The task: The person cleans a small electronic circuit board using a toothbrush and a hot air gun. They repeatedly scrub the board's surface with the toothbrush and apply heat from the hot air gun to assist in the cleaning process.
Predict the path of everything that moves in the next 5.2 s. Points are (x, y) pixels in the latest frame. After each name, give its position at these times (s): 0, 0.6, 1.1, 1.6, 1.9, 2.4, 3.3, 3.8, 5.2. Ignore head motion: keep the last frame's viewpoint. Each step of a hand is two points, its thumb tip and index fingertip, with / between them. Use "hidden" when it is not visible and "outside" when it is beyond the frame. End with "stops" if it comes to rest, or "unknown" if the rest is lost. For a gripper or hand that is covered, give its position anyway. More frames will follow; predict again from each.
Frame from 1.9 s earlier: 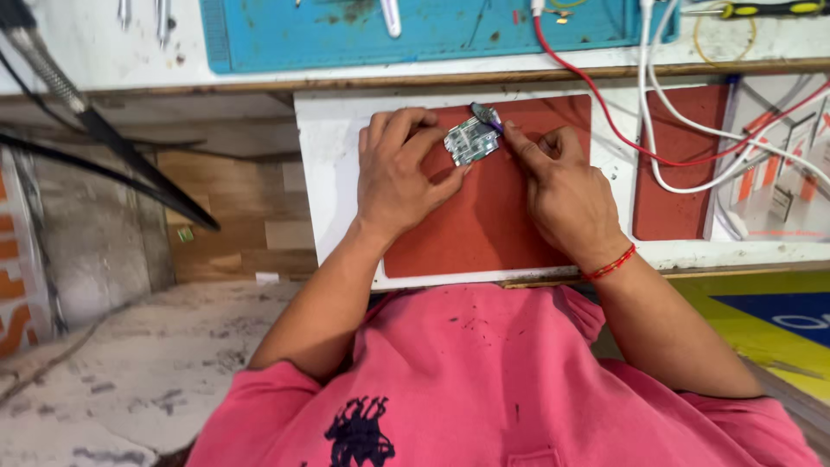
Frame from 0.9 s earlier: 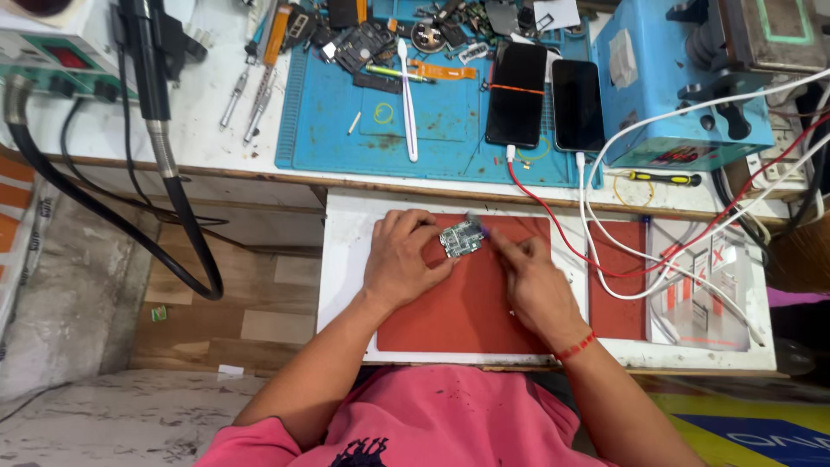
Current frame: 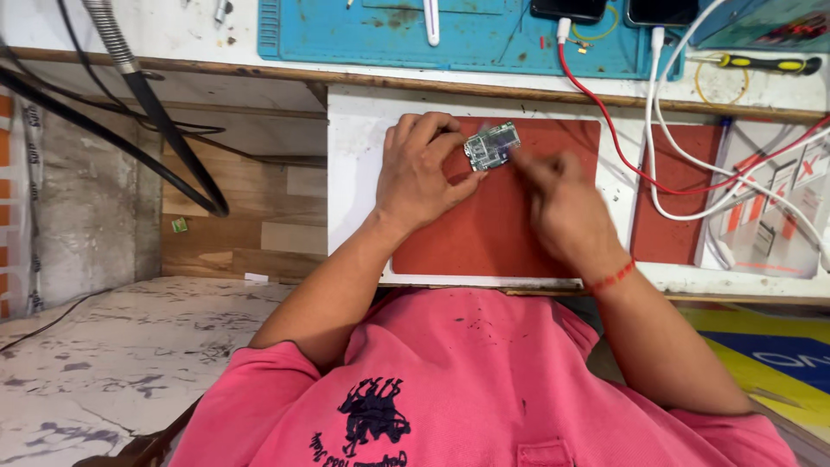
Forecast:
purple toothbrush: (506, 150) (496, 171) (498, 166) (519, 138) (519, 145) (502, 156) (516, 144) (516, 168) (515, 156)
left hand: (478, 175)/(463, 142) (479, 178)/(462, 123) (477, 177)/(464, 139) (476, 178)/(464, 142) (476, 181)/(464, 145) (476, 180)/(464, 144) (477, 181)/(463, 149) (479, 178)/(464, 147) (482, 176)/(471, 140)
right hand: (530, 177)/(515, 143) (535, 210)/(505, 167) (539, 196)/(514, 156) (544, 189)/(522, 148) (547, 201)/(528, 155) (538, 212)/(512, 164) (545, 203)/(516, 156) (548, 213)/(524, 163) (547, 195)/(524, 149)

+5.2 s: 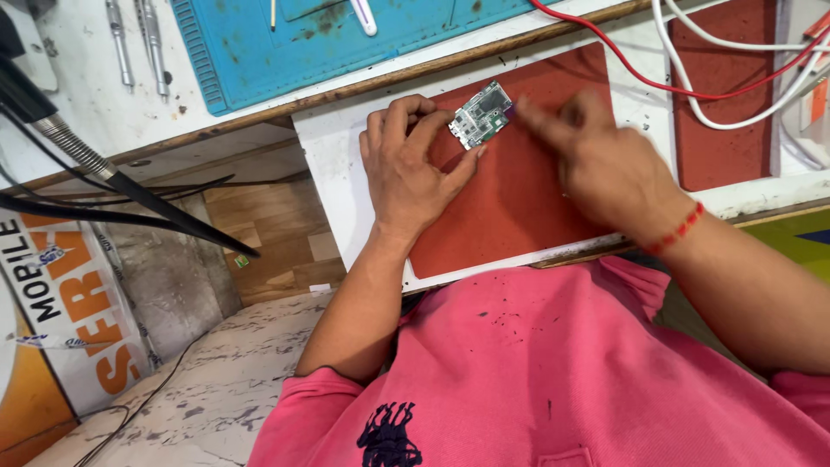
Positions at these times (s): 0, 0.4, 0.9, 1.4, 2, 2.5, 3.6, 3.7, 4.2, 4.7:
small green circuit board: (481, 115) (482, 114) (481, 113) (483, 117) (449, 94) (451, 111) (470, 132) (478, 135) stops
purple toothbrush: (511, 113) (494, 136) (490, 132) (499, 116) (485, 131) (553, 114) (489, 104) (472, 151) (493, 143) (499, 112)
left hand: (478, 151)/(451, 117) (477, 152)/(450, 118) (476, 153)/(454, 117) (481, 154)/(448, 113) (482, 149)/(440, 94) (466, 142)/(440, 110) (475, 170)/(438, 115) (475, 172)/(438, 115) (474, 164)/(441, 120) (482, 165)/(446, 140)
right hand: (561, 146)/(519, 102) (557, 157)/(509, 116) (545, 163)/(505, 119) (547, 149)/(509, 109) (550, 160)/(501, 122) (566, 145)/(557, 97) (537, 157)/(492, 118) (537, 179)/(488, 142) (544, 165)/(499, 122) (549, 160)/(506, 117)

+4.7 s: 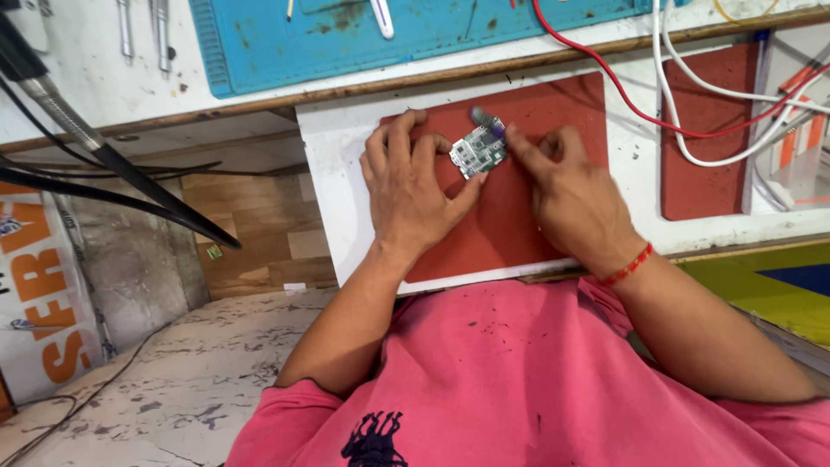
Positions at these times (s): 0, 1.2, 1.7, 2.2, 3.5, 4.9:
purple toothbrush: (499, 131) (485, 166) (480, 162) (493, 158) (487, 163) (484, 169)
left hand: (478, 179)/(445, 152) (477, 181)/(450, 148) (478, 186)/(445, 122) (478, 181)/(444, 115) (473, 176)/(450, 139) (479, 178)/(501, 204)
right hand: (541, 181)/(505, 137) (542, 189)/(503, 146) (531, 190)/(490, 146) (545, 189)/(506, 144) (540, 192)/(501, 148) (503, 156)/(489, 123)

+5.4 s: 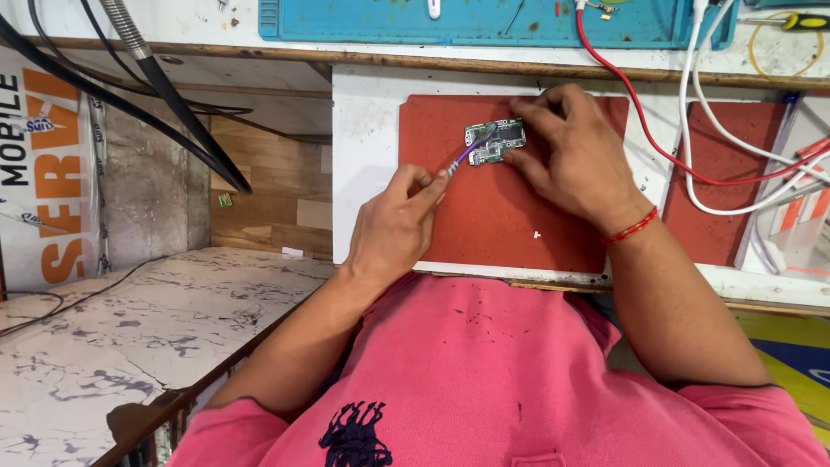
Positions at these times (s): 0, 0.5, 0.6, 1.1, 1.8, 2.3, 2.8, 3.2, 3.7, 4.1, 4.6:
small green circuit board: (494, 141) (494, 158) (495, 155) (490, 145) stops
purple toothbrush: (462, 157) (466, 137) (455, 138) (458, 169) (467, 153) (457, 164) (472, 176) (465, 180) (460, 174) (470, 175) (473, 176)
left hand: (435, 193)/(446, 171) (444, 173)/(452, 147) (441, 192)/(446, 152) (433, 213)/(454, 183) (438, 193)/(455, 166) (434, 200)/(448, 177) (432, 202)/(458, 176) (424, 207)/(448, 179) (420, 202)/(445, 177) (429, 199)/(458, 168) (439, 206)/(463, 176)
right hand: (508, 154)/(515, 110) (505, 178)/(507, 125) (502, 175)/(506, 125) (493, 164)/(509, 120) (516, 159)/(516, 124) (516, 156)/(520, 123) (512, 154)/(516, 120) (513, 154)/(515, 121) (502, 163)/(504, 119) (511, 163)/(510, 121) (523, 148)/(520, 117)

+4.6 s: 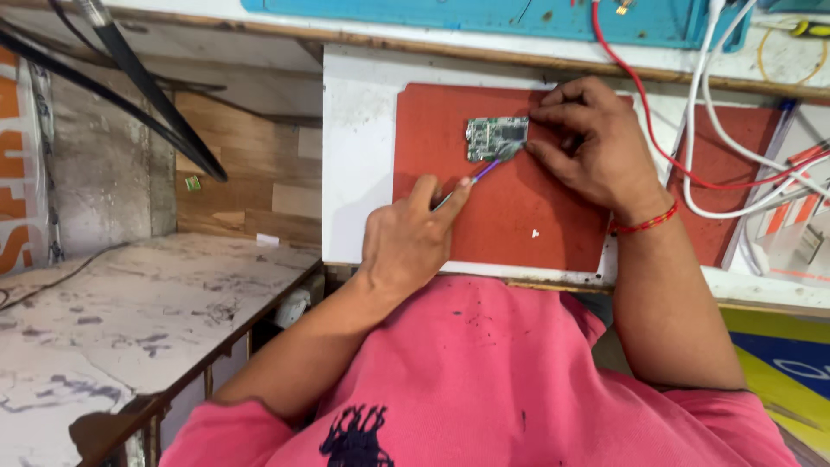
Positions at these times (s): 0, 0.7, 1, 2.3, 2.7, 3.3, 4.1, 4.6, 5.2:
purple toothbrush: (481, 173) (500, 153) (489, 150) (478, 176) (478, 157) (481, 159) (476, 163) (463, 171) (456, 178)
left hand: (444, 203)/(471, 172) (452, 201)/(478, 169) (449, 197)/(474, 165) (440, 212)/(465, 174) (439, 203)/(462, 167) (441, 207)/(465, 173) (445, 199)/(461, 170) (434, 207)/(450, 181) (418, 212)/(438, 186)
right hand: (532, 145)/(532, 112) (526, 152)/(526, 108) (519, 166)/(522, 116) (521, 145)/(523, 105) (524, 147)/(527, 110) (522, 152)/(527, 115) (493, 156)/(521, 117) (521, 159)/(517, 125) (520, 164)/(518, 127)

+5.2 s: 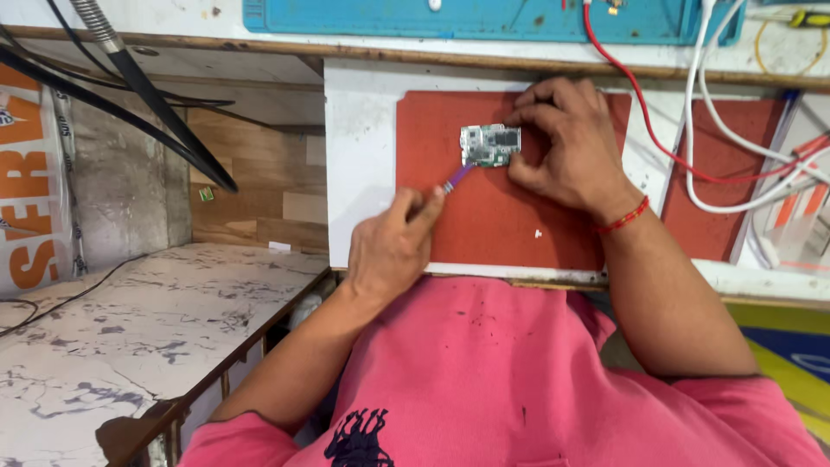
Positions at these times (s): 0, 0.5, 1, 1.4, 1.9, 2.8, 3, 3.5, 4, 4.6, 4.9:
purple toothbrush: (455, 179) (452, 182) (442, 153) (436, 153) (447, 161) (444, 168) (454, 173) (454, 151) (455, 185) stops
left hand: (419, 212)/(438, 187) (423, 218)/(444, 191) (416, 197)/(430, 174) (412, 194)/(426, 165) (423, 199)/(436, 172) (422, 214)/(432, 186) (428, 214)/(439, 182) (427, 209)/(437, 177) (428, 226)/(441, 188) (428, 217)/(440, 182) (427, 225)/(437, 191)
right hand: (517, 164)/(514, 128) (516, 161)/(513, 127) (504, 171)/(498, 126) (500, 161)/(498, 120) (490, 163)/(495, 118) (494, 161)/(499, 119) (493, 164)/(498, 121) (493, 167)/(502, 123) (494, 164)/(500, 119) (500, 159)/(494, 117) (496, 161)/(492, 117)

